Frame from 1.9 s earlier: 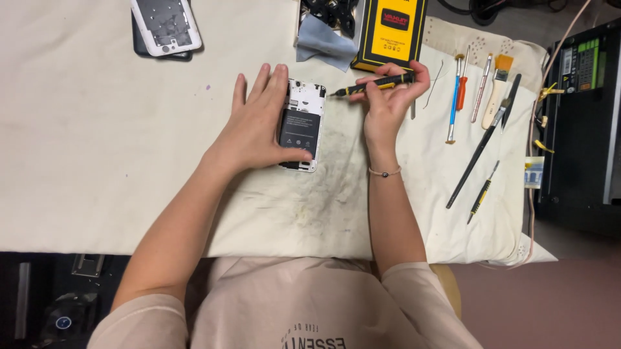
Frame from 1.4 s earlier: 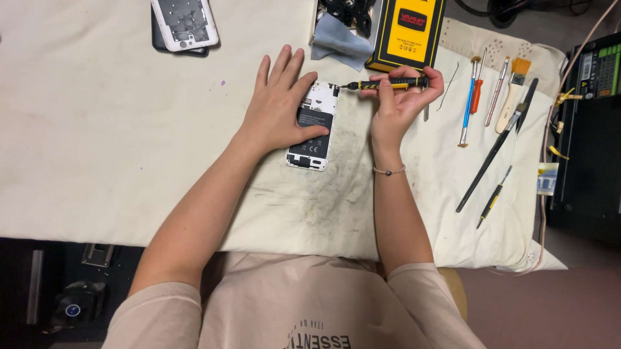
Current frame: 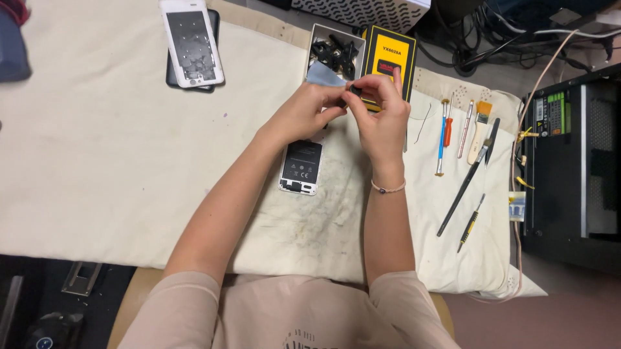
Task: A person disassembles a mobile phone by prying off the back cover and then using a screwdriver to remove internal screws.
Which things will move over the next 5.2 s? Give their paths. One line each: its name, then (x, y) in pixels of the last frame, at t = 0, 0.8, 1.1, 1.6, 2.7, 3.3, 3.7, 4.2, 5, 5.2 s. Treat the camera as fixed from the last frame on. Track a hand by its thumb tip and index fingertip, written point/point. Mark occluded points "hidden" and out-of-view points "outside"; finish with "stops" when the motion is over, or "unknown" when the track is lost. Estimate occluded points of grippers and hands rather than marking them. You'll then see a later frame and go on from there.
black and yellow precision screwdriver: (349, 94) (346, 100) (348, 104) (348, 98) (349, 101) (359, 101) (359, 102) stops
left hand: (344, 112)/(359, 91) (350, 118)/(356, 93) (342, 120)/(345, 108) (346, 116)/(351, 94) (333, 116)/(345, 82) (294, 115)/(306, 122) stops
right hand: (343, 93)/(355, 84) (345, 95)/(354, 96) (340, 100)/(358, 101) (346, 100)/(356, 98) (362, 95)/(361, 75) (373, 93)/(378, 73) (369, 93)/(378, 76) (371, 94)/(380, 77) (377, 96)/(383, 81) (377, 95)/(384, 82)

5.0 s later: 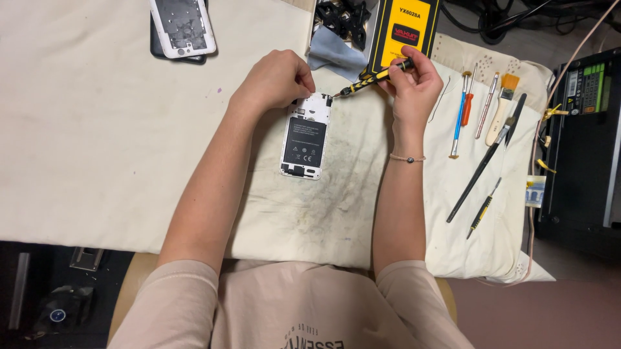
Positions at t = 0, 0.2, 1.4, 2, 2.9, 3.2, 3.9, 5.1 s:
black and yellow precision screwdriver: (375, 79) (374, 78) (377, 71) (369, 74) (344, 73) (322, 68) stops
left hand: (299, 92)/(309, 97) (299, 92)/(309, 97) (328, 90)/(330, 87) (262, 37)/(268, 42) (259, 37)/(280, 26) (274, 35)/(294, 19) (312, 84)/(320, 34) (313, 84)/(311, 64)
right hand: (392, 66)/(401, 49) (392, 65)/(401, 49) (399, 61)/(409, 46) (387, 62)/(402, 43) (359, 65)/(376, 42) (331, 62)/(347, 50) (320, 56)/(328, 62) (317, 67)/(329, 57)

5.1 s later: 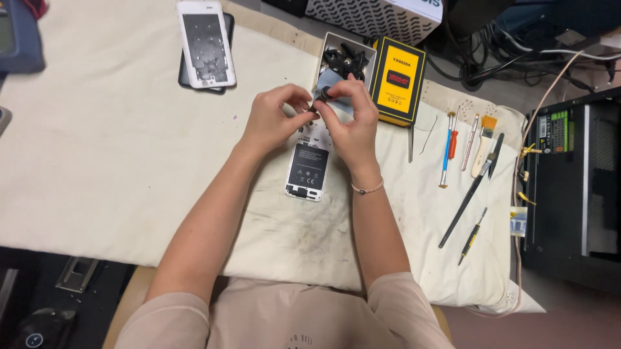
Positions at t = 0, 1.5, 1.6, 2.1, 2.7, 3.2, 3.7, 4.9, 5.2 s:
black and yellow precision screwdriver: (318, 102) (337, 92) (337, 92) (345, 91) (339, 92) (338, 116) (333, 115) (305, 124) (311, 123)
left hand: (314, 116)/(312, 99) (303, 114)/(302, 113) (302, 111)/(302, 114) (282, 79)/(285, 79) (273, 75)/(278, 69) (299, 152)/(295, 127) (287, 143)/(297, 137) (309, 128)/(315, 110) (311, 131)/(312, 118)
right hand: (318, 101)/(329, 93) (351, 86)/(370, 81) (351, 86)/(370, 82) (359, 85)/(377, 82) (362, 84)/(371, 76) (343, 107)/(363, 88) (338, 106)/(356, 87) (312, 115)/(307, 103) (305, 127)/(316, 118)

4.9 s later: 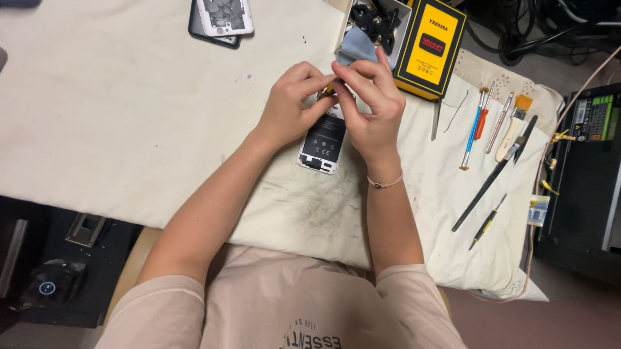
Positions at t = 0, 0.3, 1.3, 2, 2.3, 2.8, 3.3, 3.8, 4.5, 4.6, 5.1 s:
black and yellow precision screwdriver: (330, 88) (336, 87) (341, 86) (338, 88) (332, 81) (335, 75) (355, 68) (360, 67) stops
left hand: (333, 93)/(341, 73) (334, 97)/(337, 82) (325, 99)/(336, 92) (322, 105)/(329, 87) (318, 99)/(326, 86) (302, 98)/(321, 95) (285, 88)/(307, 78) (292, 93)/(311, 91) (299, 96)/(313, 95) stops
right hand: (339, 78)/(337, 62) (332, 91)/(345, 81) (333, 90)/(352, 82) (329, 96)/(348, 76) (325, 95)/(344, 59) (328, 95)/(357, 52) (331, 93)/(387, 50) (332, 87)/(391, 46) stops

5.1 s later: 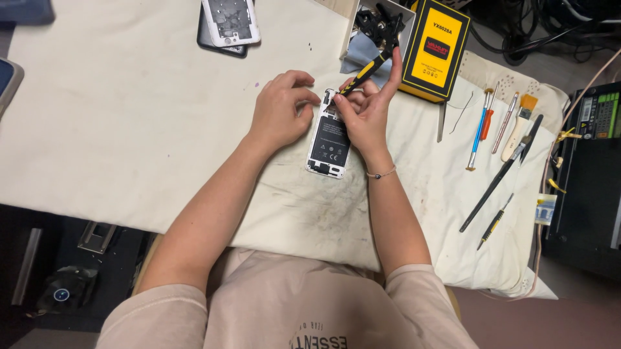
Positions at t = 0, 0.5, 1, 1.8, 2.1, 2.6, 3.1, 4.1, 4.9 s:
black and yellow precision screwdriver: (365, 73) (368, 76) (383, 75) (402, 103) (401, 102) (388, 108) (384, 110) (383, 109) (391, 103)
left hand: (308, 106)/(319, 106) (317, 112)/(321, 108) (318, 89)/(313, 91) (302, 43)/(310, 34) (306, 46)/(313, 41) (353, 113)/(366, 47) (330, 111)/(350, 88) (369, 120)/(386, 97) (364, 115)/(370, 111)
right hand: (337, 95)/(397, 54) (342, 90)/(407, 55) (357, 83)/(427, 60) (378, 108)/(440, 90) (376, 109)/(435, 89) (378, 112)/(413, 102) (363, 114)/(406, 100) (396, 102)/(398, 95) (371, 109)/(414, 90)

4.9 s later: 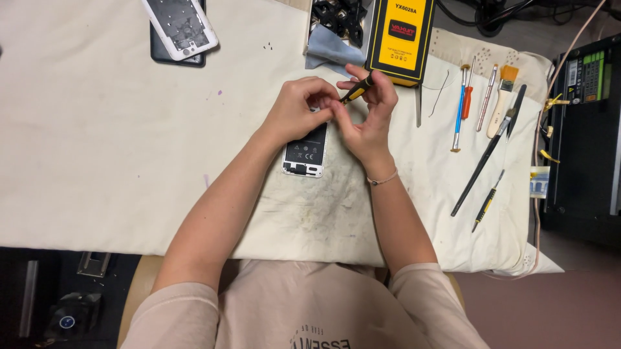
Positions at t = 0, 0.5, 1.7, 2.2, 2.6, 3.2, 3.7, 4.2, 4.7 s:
black and yellow precision screwdriver: (355, 92) (370, 89) (368, 90) (368, 89) (360, 91) (353, 97) (352, 98) (366, 95) (372, 99)
left hand: (333, 108)/(337, 102) (307, 76)/(315, 74) (309, 78)/(316, 76) (310, 77)/(317, 74) (313, 80)/(320, 68) (345, 118)/(338, 101) (347, 113)/(341, 99) (324, 86)/(328, 79) (315, 92)/(326, 83)
right hand: (335, 101)/(372, 76) (357, 90)/(398, 68) (357, 89)/(396, 69) (357, 89)/(398, 69) (349, 94)/(391, 68) (349, 94)/(365, 83) (360, 91)/(371, 83) (388, 77)/(405, 74) (396, 83)/(408, 79)

